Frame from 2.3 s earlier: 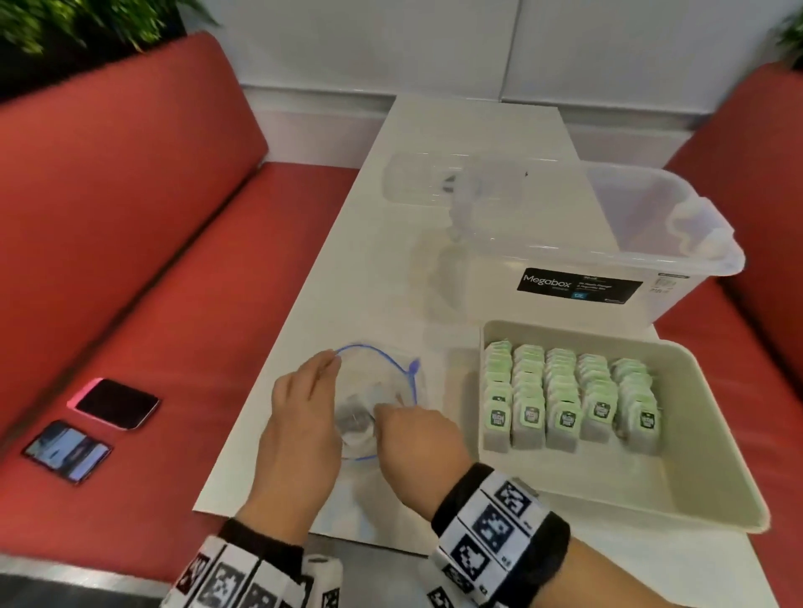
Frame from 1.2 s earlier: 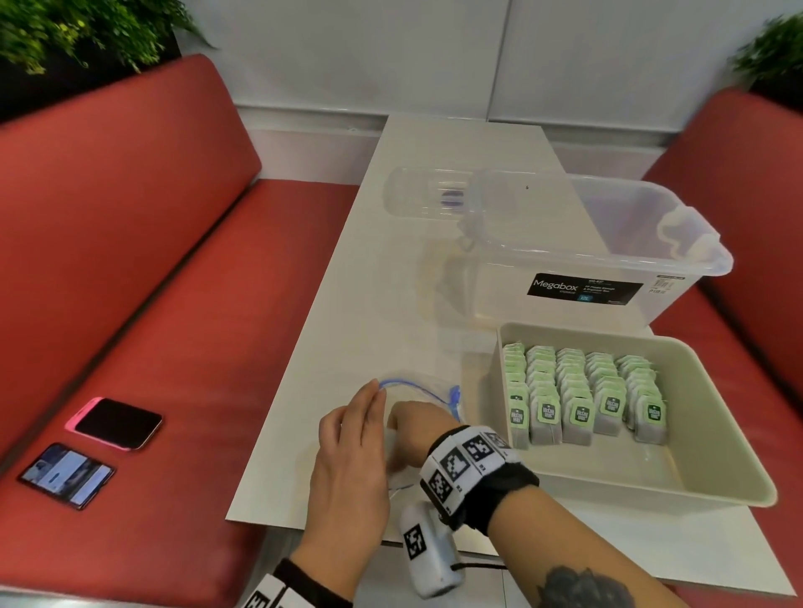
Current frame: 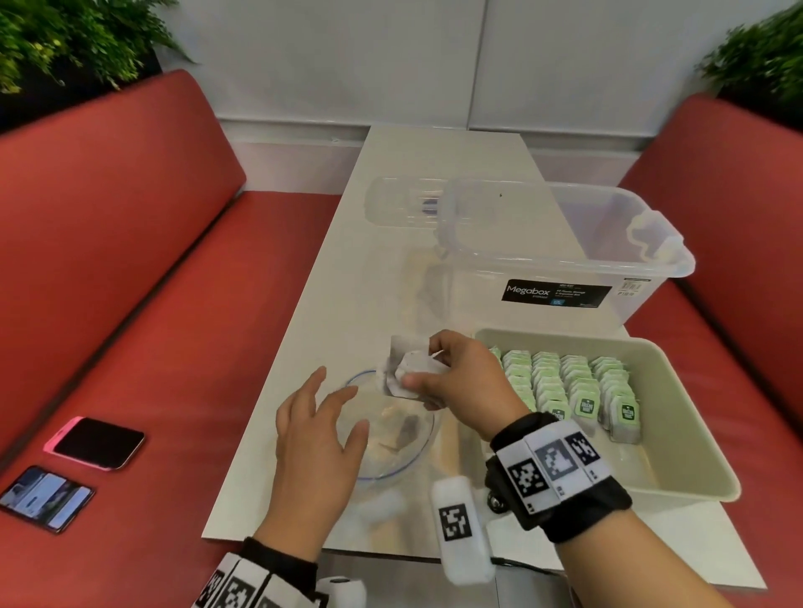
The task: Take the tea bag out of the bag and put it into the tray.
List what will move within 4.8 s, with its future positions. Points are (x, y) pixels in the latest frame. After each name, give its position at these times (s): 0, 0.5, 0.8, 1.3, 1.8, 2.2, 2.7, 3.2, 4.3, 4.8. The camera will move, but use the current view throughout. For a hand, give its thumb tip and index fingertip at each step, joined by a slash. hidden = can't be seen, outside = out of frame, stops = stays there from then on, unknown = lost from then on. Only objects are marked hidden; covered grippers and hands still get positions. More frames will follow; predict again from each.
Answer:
tea bag with green tag: (420, 371) (419, 379) (436, 369) (475, 358) (538, 372) (617, 411) (603, 422) (594, 418) stops
tea bag with green tag: (405, 364) (386, 377) (380, 368) (414, 358) (473, 352) (523, 397) (533, 391) (520, 397) (568, 378) (587, 378)
tea bag with green tag: (403, 374) (383, 384) (381, 380) (418, 371) (478, 364) (527, 407) (542, 402) (528, 408) (547, 393) (554, 392)
left hand: (366, 417)/(357, 381) (391, 381)/(394, 363) (375, 373)/(376, 355) (413, 365)/(424, 354) (495, 365)/(477, 349) (534, 404)/(529, 386) (559, 407)/(536, 386) (522, 409)/(526, 388) (560, 395)/(572, 395) (561, 396)/(585, 398)
right hand: (398, 380)/(421, 365) (400, 388)/(417, 365) (432, 357)/(437, 362) (481, 352)/(493, 357) (525, 351)/(541, 359) (623, 412)/(603, 393) (602, 401)/(587, 407) (593, 408)/(584, 395) (554, 372)/(547, 365) (571, 354)/(584, 352)

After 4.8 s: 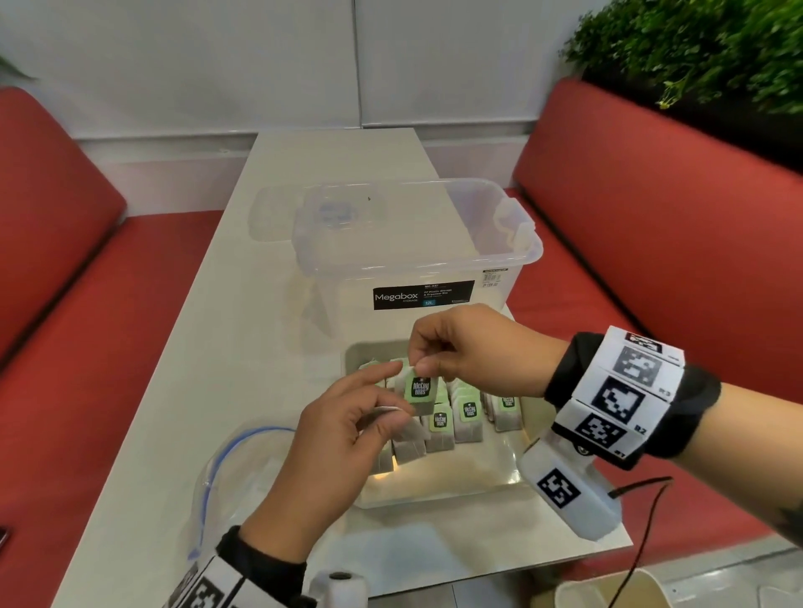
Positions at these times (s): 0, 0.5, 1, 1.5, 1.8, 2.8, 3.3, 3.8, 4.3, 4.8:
tea bag with green tag: (422, 392) (463, 390) (513, 414) (507, 411) stops
tea bag with green tag: (391, 414) (428, 424) (425, 442) (429, 449) (417, 416) (413, 394) (427, 380) (475, 401) (518, 428) (514, 430)
left hand: (402, 415)/(418, 416) (434, 418)/(448, 423) (439, 442)/(446, 437) (436, 445)/(440, 420) (406, 405)/(412, 375) (412, 392)/(419, 387) (421, 374)/(426, 377) (459, 400)/(459, 389) (425, 423)/(429, 399) (396, 418)/(407, 394)
right hand: (410, 367)/(415, 367) (462, 374)/(457, 367) (511, 400)/(505, 399) (505, 384)/(502, 381) (435, 383)/(440, 377) (414, 377)/(422, 375) (417, 381)/(418, 366) (473, 389)/(474, 381) (514, 405)/(510, 402) (511, 383)/(507, 378)

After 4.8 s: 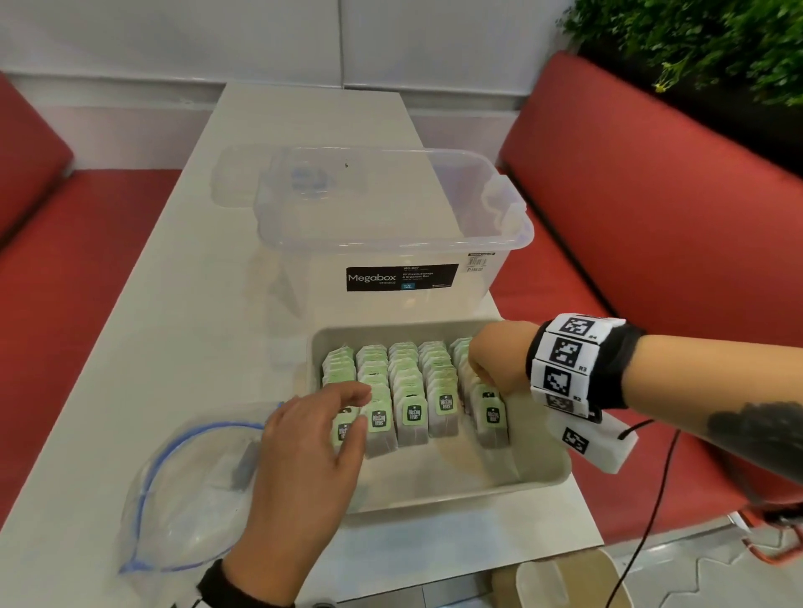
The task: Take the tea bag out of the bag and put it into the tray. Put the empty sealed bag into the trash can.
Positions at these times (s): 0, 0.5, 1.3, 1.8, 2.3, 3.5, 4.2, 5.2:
clear zip bag with blue seal: (194, 495) (194, 495) (190, 471) (204, 497) (204, 497) (204, 497) (204, 497) (205, 474)
tea bag with green tag: (246, 465) (246, 465) (226, 449) (209, 435) (246, 409) (407, 385) (447, 419) (417, 450)
left hand: (365, 419)/(379, 391) (180, 515)/(191, 462) (150, 524)/(167, 434) (151, 460)/(186, 430) (224, 400)/(239, 398) (397, 389)/(398, 352) (368, 432)/(375, 405) (157, 461)/(208, 417)
right hand: (491, 376)/(487, 370) (297, 448)/(288, 448) (222, 492)/(228, 479) (229, 427)/(218, 430) (257, 409)/(252, 388) (405, 376)/(406, 366) (450, 401)/(447, 394) (376, 387)/(392, 383)

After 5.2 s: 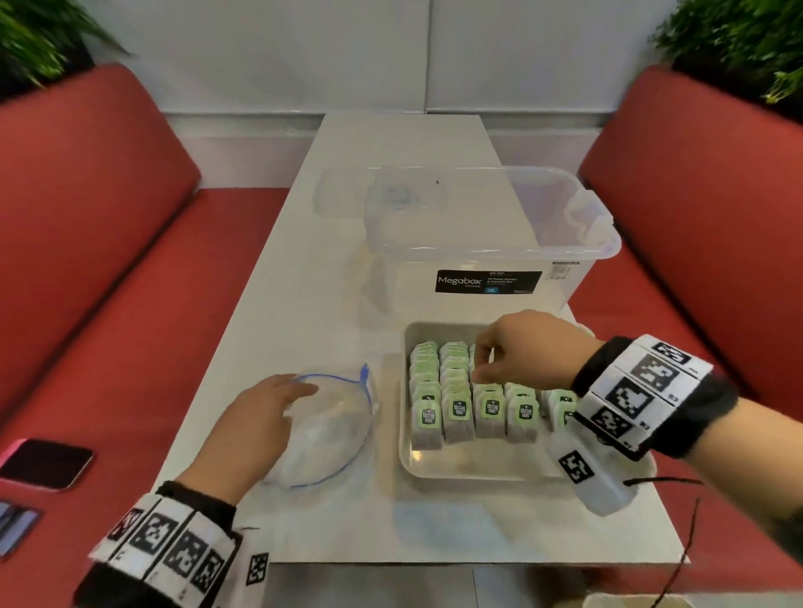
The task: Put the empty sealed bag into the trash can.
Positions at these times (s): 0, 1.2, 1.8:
clear zip bag with blue seal: (321, 429) (352, 382) (430, 407)
left hand: (282, 416)/(319, 387) (350, 379)/(356, 302) (411, 354)/(428, 330)
right hand: (466, 373)/(479, 370) (393, 345)/(416, 321) (511, 362)/(494, 353)

